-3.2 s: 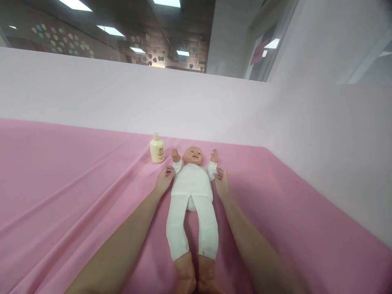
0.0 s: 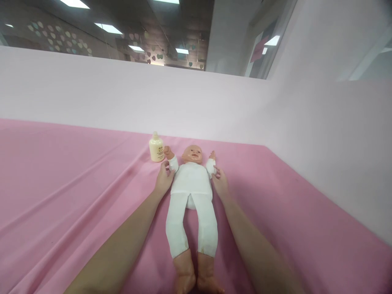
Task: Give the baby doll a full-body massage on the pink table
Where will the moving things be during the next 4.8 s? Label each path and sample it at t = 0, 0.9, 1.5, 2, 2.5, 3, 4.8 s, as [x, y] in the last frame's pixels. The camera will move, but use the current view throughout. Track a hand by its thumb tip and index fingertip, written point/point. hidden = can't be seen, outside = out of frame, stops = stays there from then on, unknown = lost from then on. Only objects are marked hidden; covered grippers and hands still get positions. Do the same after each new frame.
left hand: [174, 170]/[169, 162] [176, 172]/[174, 163] [177, 173]/[174, 164] [177, 173]/[172, 160] [176, 172]/[174, 169] [175, 171]/[171, 167] [176, 172]/[178, 166]

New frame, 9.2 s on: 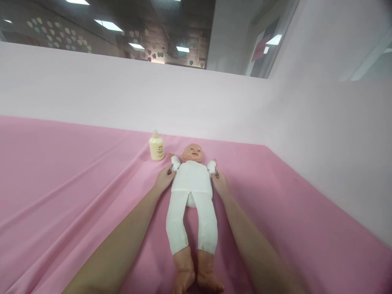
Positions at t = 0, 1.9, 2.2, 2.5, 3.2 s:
left hand: [176, 171]/[174, 163] [177, 169]/[174, 169] [177, 169]/[176, 169] [177, 170]/[177, 165] [178, 170]/[180, 169]
right hand: [213, 173]/[214, 167] [212, 172]/[214, 168] [212, 172]/[215, 169] [213, 171]/[215, 168] [213, 172]/[210, 175]

